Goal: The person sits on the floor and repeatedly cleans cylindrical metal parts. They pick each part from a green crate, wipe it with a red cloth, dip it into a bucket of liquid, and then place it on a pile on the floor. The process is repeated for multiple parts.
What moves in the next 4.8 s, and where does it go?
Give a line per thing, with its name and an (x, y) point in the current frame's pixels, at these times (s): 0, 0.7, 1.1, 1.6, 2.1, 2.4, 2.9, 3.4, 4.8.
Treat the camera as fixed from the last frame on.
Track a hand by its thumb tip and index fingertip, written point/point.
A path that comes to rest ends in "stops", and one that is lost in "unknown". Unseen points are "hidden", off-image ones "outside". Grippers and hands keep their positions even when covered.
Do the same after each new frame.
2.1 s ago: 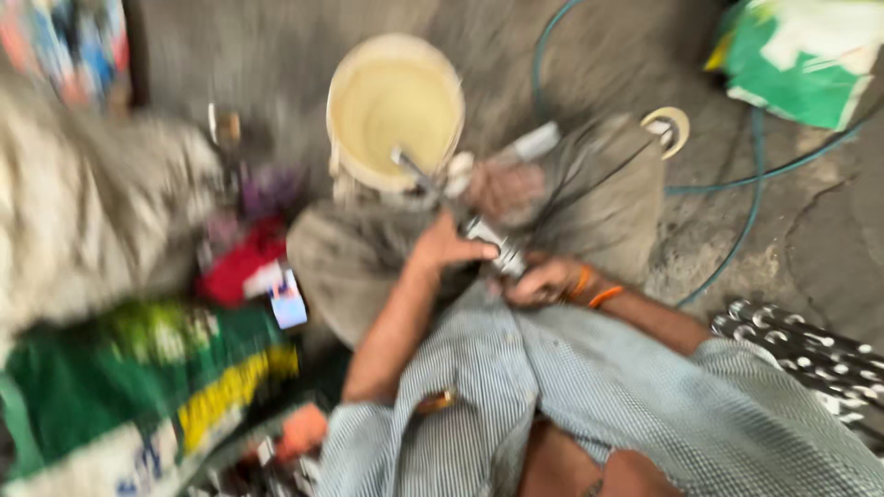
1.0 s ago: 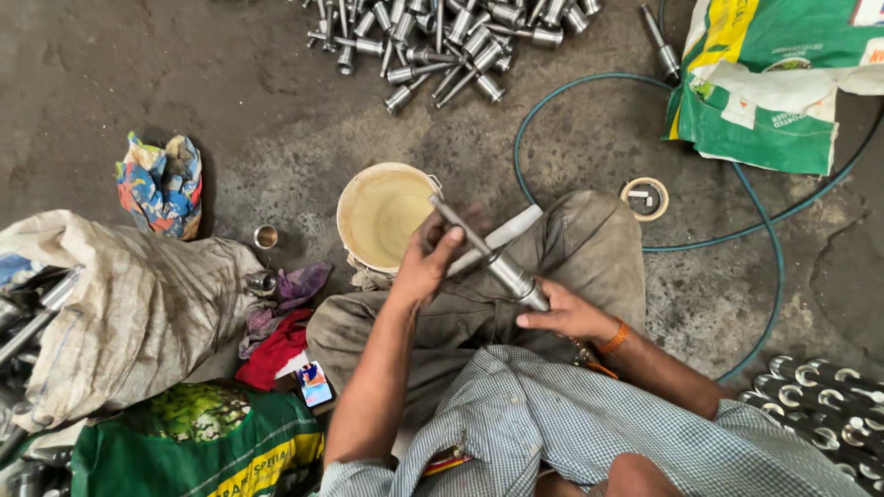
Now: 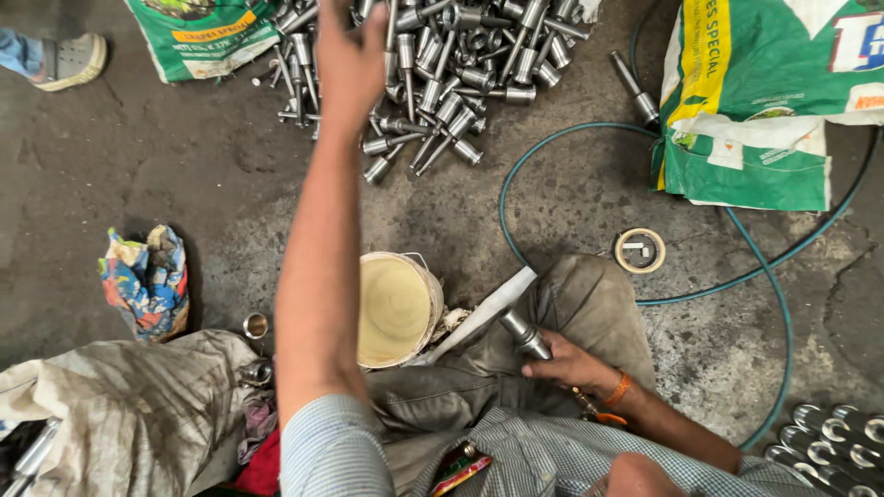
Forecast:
cylindrical steel part with long stem: hidden hidden hidden hidden hidden hidden (457, 355) (469, 347) (529, 284)
metal hose fitting with orange valve: (533, 344) (560, 301) (558, 303) (556, 337) (554, 325) (549, 353) (527, 363) (530, 376) (557, 337)
red cloth: (261, 467) (261, 467) (261, 467) (261, 467) (261, 467) (261, 467) (261, 467) (261, 467) (322, 470)
left hand: (381, 6)/outside outside outside outside outside outside (492, 347)/(507, 342) (424, 387)/(423, 311) outside
right hand: (527, 372)/(524, 350) (555, 317)/(566, 329) (555, 316)/(556, 320) (549, 357)/(546, 344) (546, 351)/(545, 339) (530, 375)/(537, 359) (520, 379)/(525, 340) (514, 401)/(506, 362) (548, 355)/(543, 341)

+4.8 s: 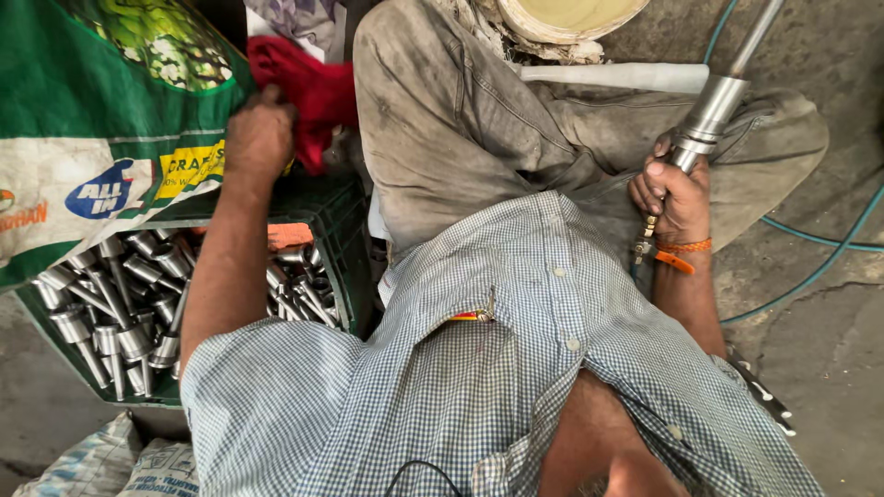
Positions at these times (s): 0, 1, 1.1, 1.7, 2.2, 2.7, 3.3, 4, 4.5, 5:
cylindrical steel part with long stem: (731, 80) (730, 84) (730, 85) (720, 90) (662, 110) (805, 61) outside (632, 49) (612, 37) (609, 27)
metal hose fitting with orange valve: (684, 156) (684, 158) (684, 159) (680, 168) (644, 198) (726, 159) (758, 145) (636, 156) (630, 126) (629, 120)
red cloth: (307, 91) (306, 80) (308, 68) (299, 54) stops
left hand: (285, 125)/(290, 120) (258, 59)/(244, 48) (269, 48)/(227, 10) (316, 66)/(300, 48) outside (675, 158)/(697, 119) (694, 202)/(675, 186) (661, 103)/(665, 138) (642, 76)/(666, 109) (639, 62)/(668, 101)
right hand: (655, 165)/(661, 149) (655, 166)/(662, 151) (655, 167)/(661, 154) (639, 176)/(647, 165) (608, 211)/(608, 183) (691, 165)/(691, 155) (732, 123)/(741, 132) (663, 180)/(657, 161) (603, 193)/(640, 122) (605, 196)/(639, 119)

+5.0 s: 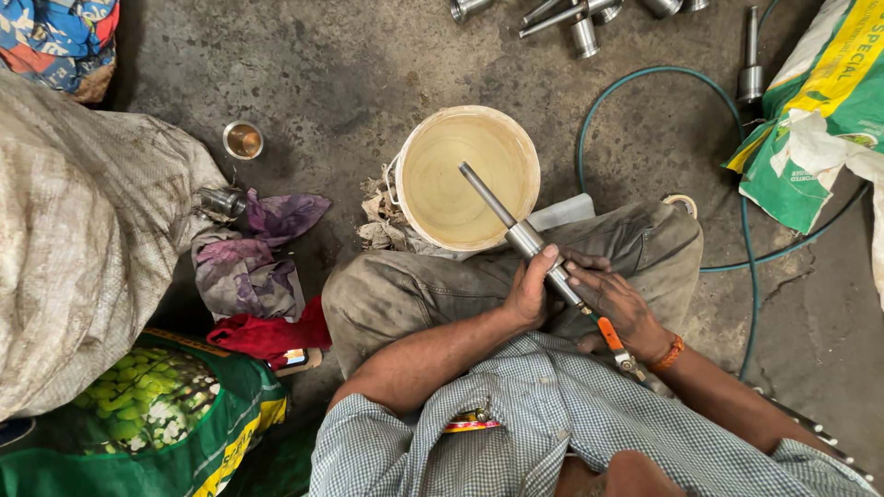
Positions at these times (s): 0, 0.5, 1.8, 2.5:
cylindrical steel part with long stem: (515, 229) (514, 221) (488, 262) (511, 243)
metal hose fitting with orange valve: (565, 287) (574, 277) (541, 325) (560, 301)
left hand: (551, 249)/(585, 263) (541, 239)/(588, 246) (536, 298)/(526, 287) (552, 271)/(549, 264)
right hand: (578, 350)/(571, 282) (601, 334)/(579, 271) (666, 215)/(687, 217) (667, 213)/(674, 207)

